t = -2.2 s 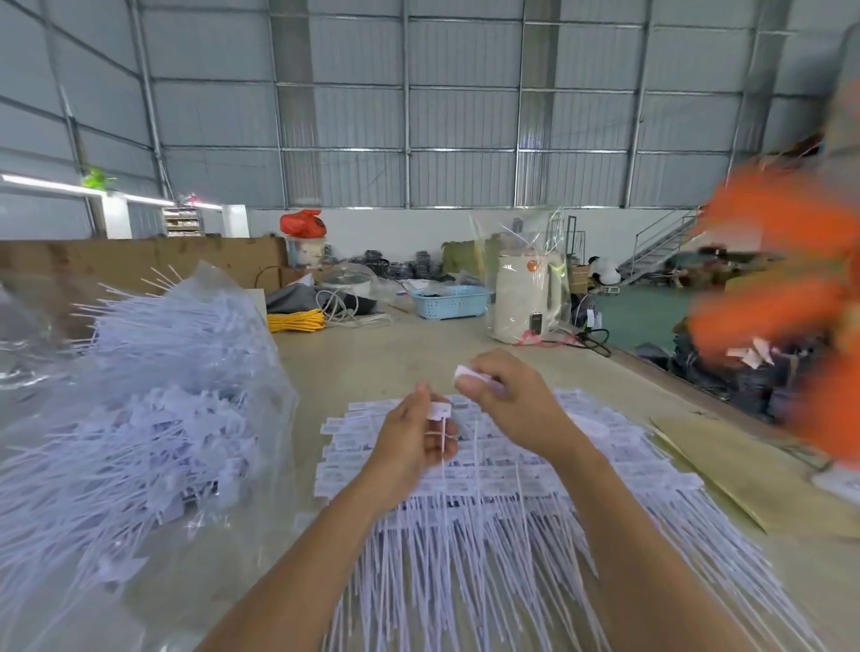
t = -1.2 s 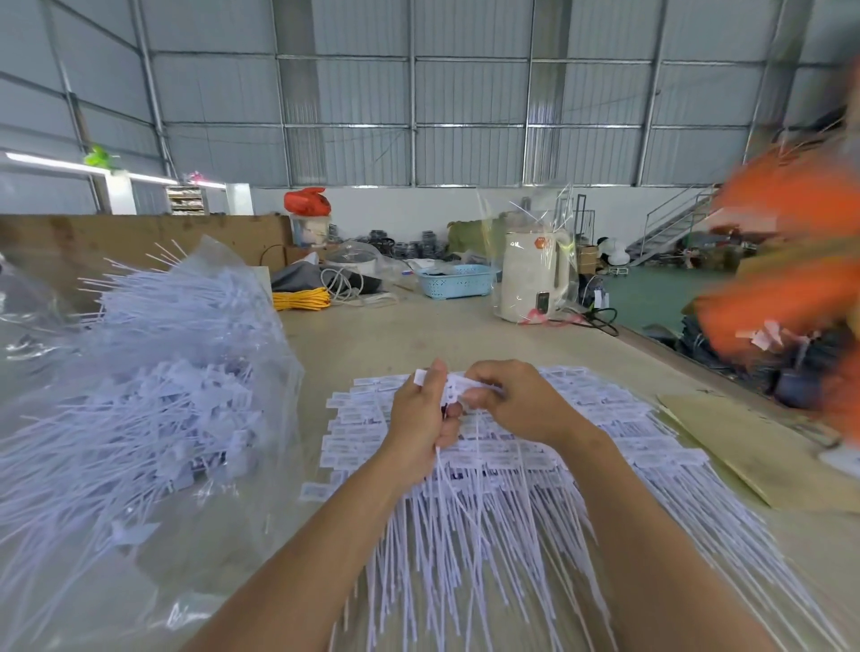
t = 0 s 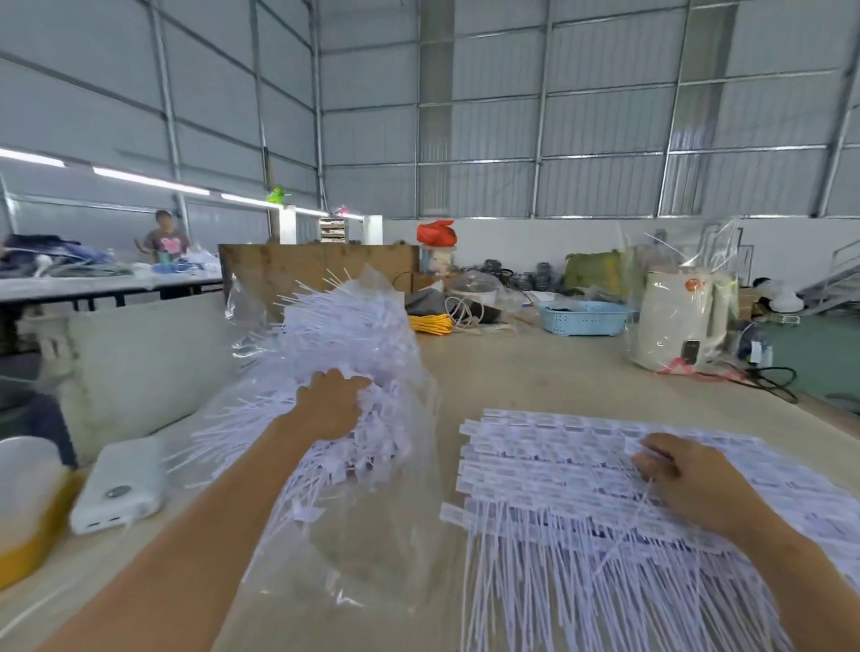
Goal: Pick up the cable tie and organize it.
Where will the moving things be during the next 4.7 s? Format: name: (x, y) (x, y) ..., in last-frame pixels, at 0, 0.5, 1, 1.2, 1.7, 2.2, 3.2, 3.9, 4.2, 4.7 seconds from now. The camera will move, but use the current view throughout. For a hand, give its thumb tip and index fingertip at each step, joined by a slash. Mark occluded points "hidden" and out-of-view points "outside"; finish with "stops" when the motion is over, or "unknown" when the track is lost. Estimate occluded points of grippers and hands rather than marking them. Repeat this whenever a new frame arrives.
strip of white cable ties: (648, 453) (655, 428) (671, 461) (691, 459) (636, 444) (632, 442) (625, 433) (625, 442) (716, 439) (664, 446)
bunch of white cable ties: hidden hidden hidden hidden (592, 426) (579, 443) (577, 429) (590, 441) (546, 411) (386, 378)
left hand: (356, 401)/(364, 378) (492, 363)/(489, 343) (632, 435)/(631, 455) (638, 433)/(644, 450) (613, 412)/(619, 427) (603, 401)/(599, 433) (607, 409)/(606, 435) (611, 412)/(616, 444) (566, 363)/(565, 395) (392, 387)/(388, 393)
right hand: (637, 453)/(635, 440) (646, 424)/(645, 423) (653, 493)/(661, 445) (700, 486)/(709, 453) (633, 442)/(659, 479) (624, 440)/(641, 458) (605, 431)/(620, 423) (616, 441)/(635, 467) (700, 420)/(716, 454) (646, 428)/(668, 466)

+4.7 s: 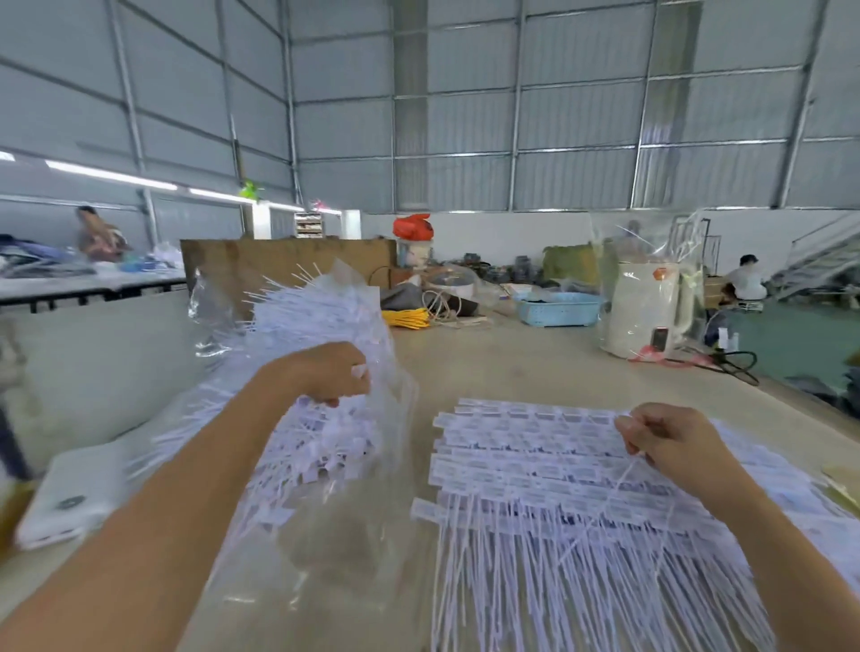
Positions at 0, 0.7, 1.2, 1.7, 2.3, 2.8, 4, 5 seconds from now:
strip of white cable ties: (633, 433) (616, 430) (595, 429) (584, 444) (696, 436) (582, 425) hidden hidden
bunch of white cable ties: hidden hidden hidden hidden (526, 433) (557, 451) (284, 402) hidden
left hand: (364, 383)/(360, 390) (430, 344)/(416, 333) (584, 411)/(574, 434) (571, 401)/(571, 433) (526, 384)/(524, 416) (562, 364)/(586, 422) (289, 389)/(285, 396) (479, 401)/(466, 404)
right hand: (615, 415)/(636, 452) (611, 436)/(602, 424) (584, 448)/(589, 414) (570, 421)/(590, 456) (674, 366)/(684, 393) (559, 415)/(556, 418) (615, 387)/(606, 389) (594, 432)/(599, 417)

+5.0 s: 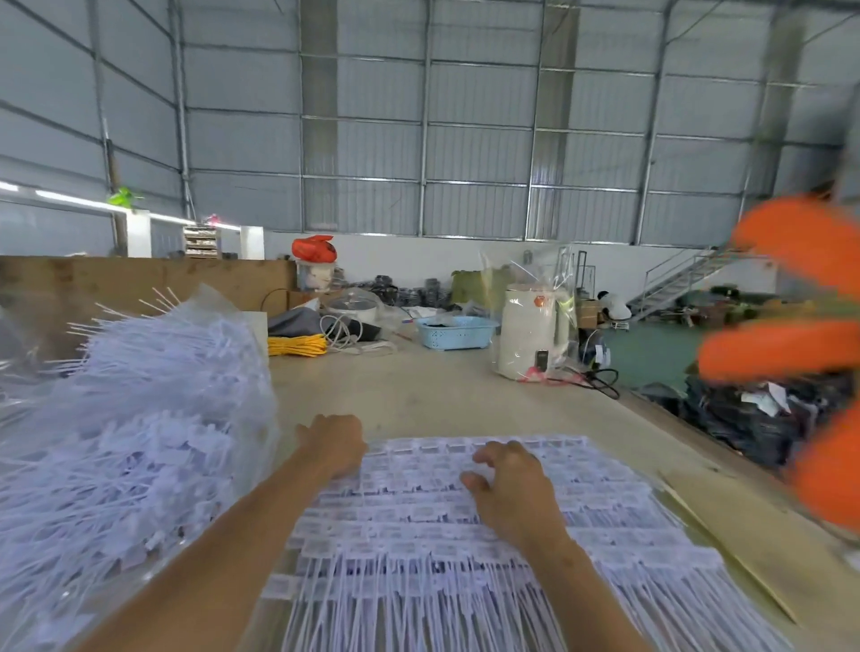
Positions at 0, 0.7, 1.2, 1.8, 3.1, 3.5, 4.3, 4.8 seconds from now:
strip of white cable ties: (450, 445) (472, 324) (425, 380) (480, 405) (537, 505) (590, 515) (576, 504) (582, 505)
bunch of white cable ties: hidden hidden hidden hidden hidden (292, 452) (383, 463) (380, 491)
left hand: (361, 437)/(348, 442) (348, 273)/(359, 285) (302, 364)/(303, 375) (323, 441)/(324, 454) (393, 432)/(388, 471) (361, 409)/(338, 439) (411, 427)/(404, 457) (423, 452)/(407, 482)
right hand: (468, 465)/(474, 447) (498, 388)/(523, 335) (553, 464)/(591, 433) (613, 464)/(630, 474) (378, 478)/(367, 480) (422, 434)/(442, 461) (407, 463)/(426, 487) (407, 481)/(415, 495)

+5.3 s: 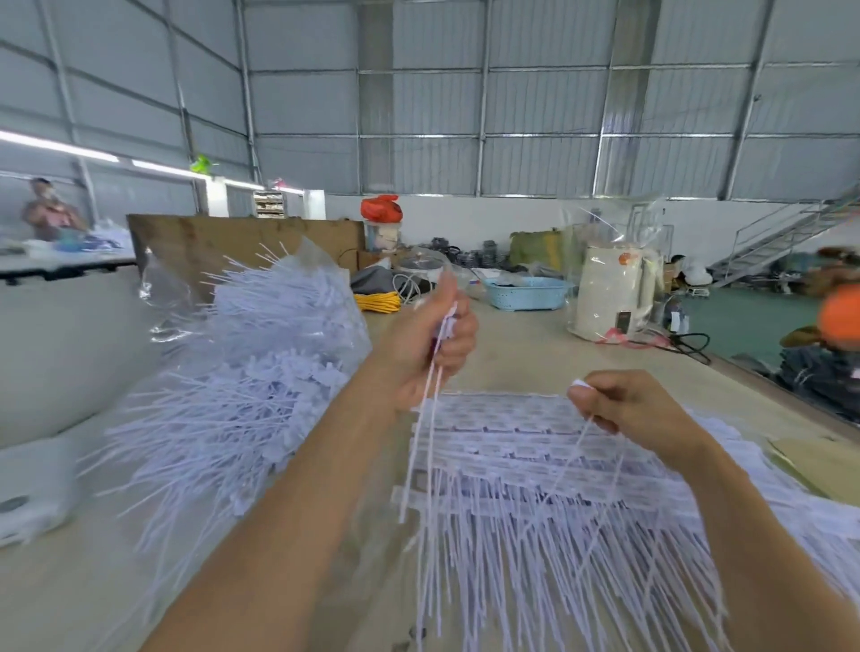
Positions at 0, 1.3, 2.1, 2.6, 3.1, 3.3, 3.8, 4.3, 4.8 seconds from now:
strip of white cable ties: (712, 464) (730, 464) (688, 453) (662, 433) (668, 450) (665, 447) (794, 470) (706, 425) (699, 424)
bunch of white cable ties: hidden hidden (531, 413) (550, 428) (534, 412) (532, 409) (470, 360) (554, 428) (536, 400)
left hand: (454, 275)/(461, 314) (582, 392)/(578, 417) (559, 394)/(549, 422) (570, 347)/(594, 401) (572, 380)/(570, 415) (562, 386)/(559, 416) (494, 343)/(488, 349) (575, 357)/(610, 406) (564, 371)/(563, 393)
right hand: (568, 384)/(595, 418) (573, 428)/(581, 403) (566, 428)/(580, 444) (578, 411)/(566, 390) (565, 416)/(595, 431) (563, 417)/(591, 431) (647, 392)/(690, 411) (557, 413)/(581, 398) (576, 410)/(603, 432)

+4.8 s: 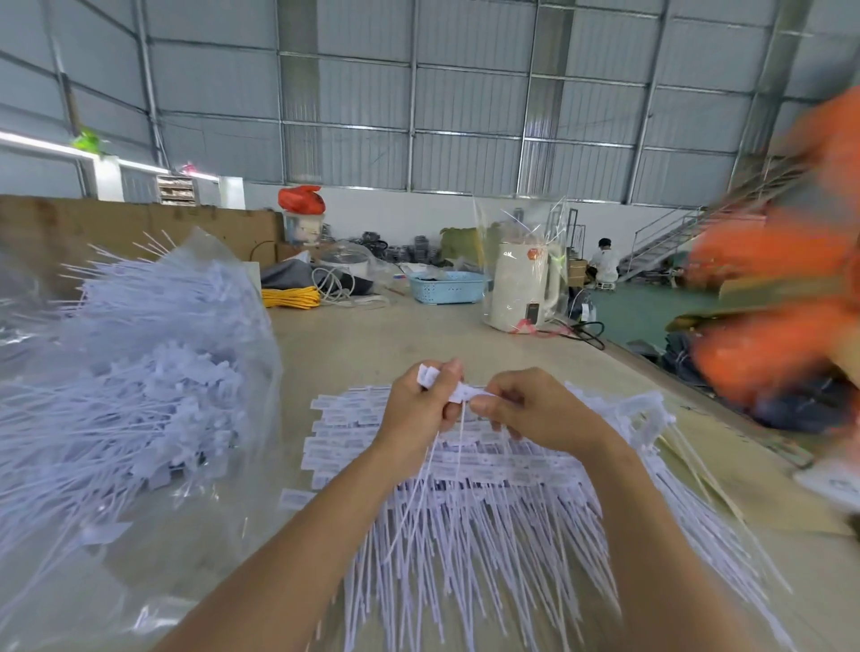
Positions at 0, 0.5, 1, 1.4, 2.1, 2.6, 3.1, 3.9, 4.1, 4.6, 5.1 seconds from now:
strip of white cable ties: (571, 402) (560, 405) (620, 404) (600, 404) (599, 408) (610, 330) (612, 269) (475, 410) (479, 404) (510, 368) (485, 398)
bunch of white cable ties: (431, 390) (431, 395) (429, 351) (234, 264) hidden hidden hidden hidden hidden hidden hidden
bunch of white cable ties: hidden hidden hidden hidden hidden hidden hidden hidden hidden (397, 388) (440, 394)
left hand: (457, 360)/(456, 381) (450, 352)/(454, 393) (430, 277)/(442, 330) (220, 179)/(251, 232) (246, 386)/(211, 334) (530, 500)/(521, 436) (459, 421)/(478, 399) (432, 376)/(439, 403) (432, 372)/(437, 395) (393, 356)/(412, 362) (463, 372)/(457, 398)
right hand: (468, 396)/(492, 416) (454, 397)/(469, 413) (523, 350)/(554, 374) (518, 369)/(548, 389) (506, 374)/(534, 390) (549, 305)/(563, 322) (436, 266)/(470, 266) (444, 405)/(463, 425) (449, 401)/(460, 415) (476, 360)/(500, 388) (460, 399)/(448, 371)

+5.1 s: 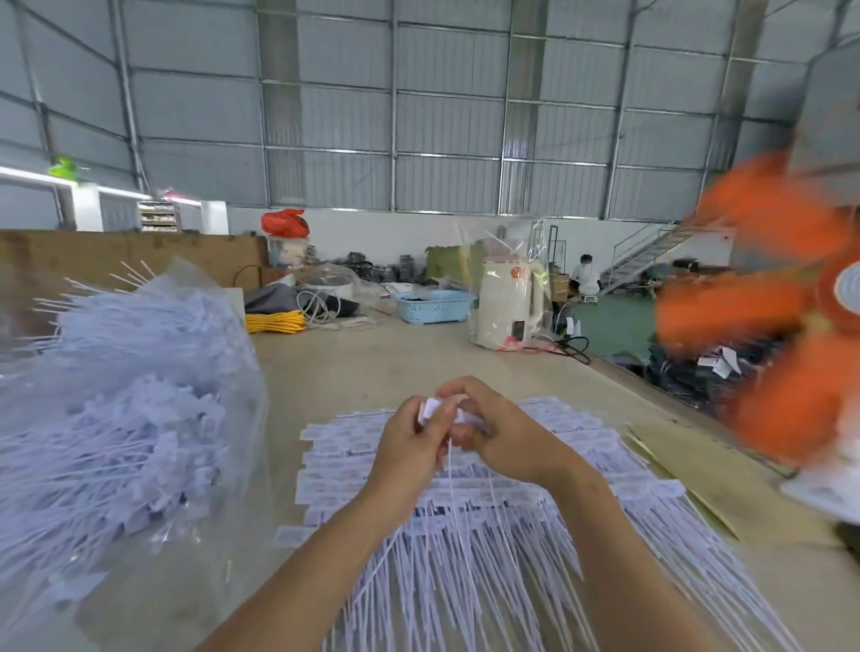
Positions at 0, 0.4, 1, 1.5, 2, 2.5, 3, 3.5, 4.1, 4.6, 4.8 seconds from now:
strip of white cable ties: (474, 421) (466, 425) (461, 434) (492, 399) (469, 433) (463, 425) (547, 393) (483, 384) (438, 427) (554, 393) (445, 427)
bunch of white cable ties: (429, 419) (415, 423) (411, 425) (404, 428) (419, 427) (404, 422) (357, 414) (407, 432) (395, 430) (385, 427) (419, 421)
left hand: (451, 396)/(447, 422) (442, 392)/(452, 424) (432, 393)/(431, 429) (415, 381)/(426, 415) (450, 398)/(452, 426) (440, 388)/(435, 427) (392, 396)/(376, 407) (428, 377)/(440, 419) (422, 405)/(413, 425) (411, 391)/(403, 423) (435, 375)/(465, 420)
right hand: (449, 424)/(436, 395) (436, 430)/(441, 450) (434, 438)/(457, 454) (455, 401)/(473, 416) (432, 444)/(442, 429) (434, 429)/(441, 444) (514, 386)/(544, 414) (473, 408)/(464, 397) (425, 421)/(436, 448) (544, 357)/(545, 386) (435, 396)/(438, 423)

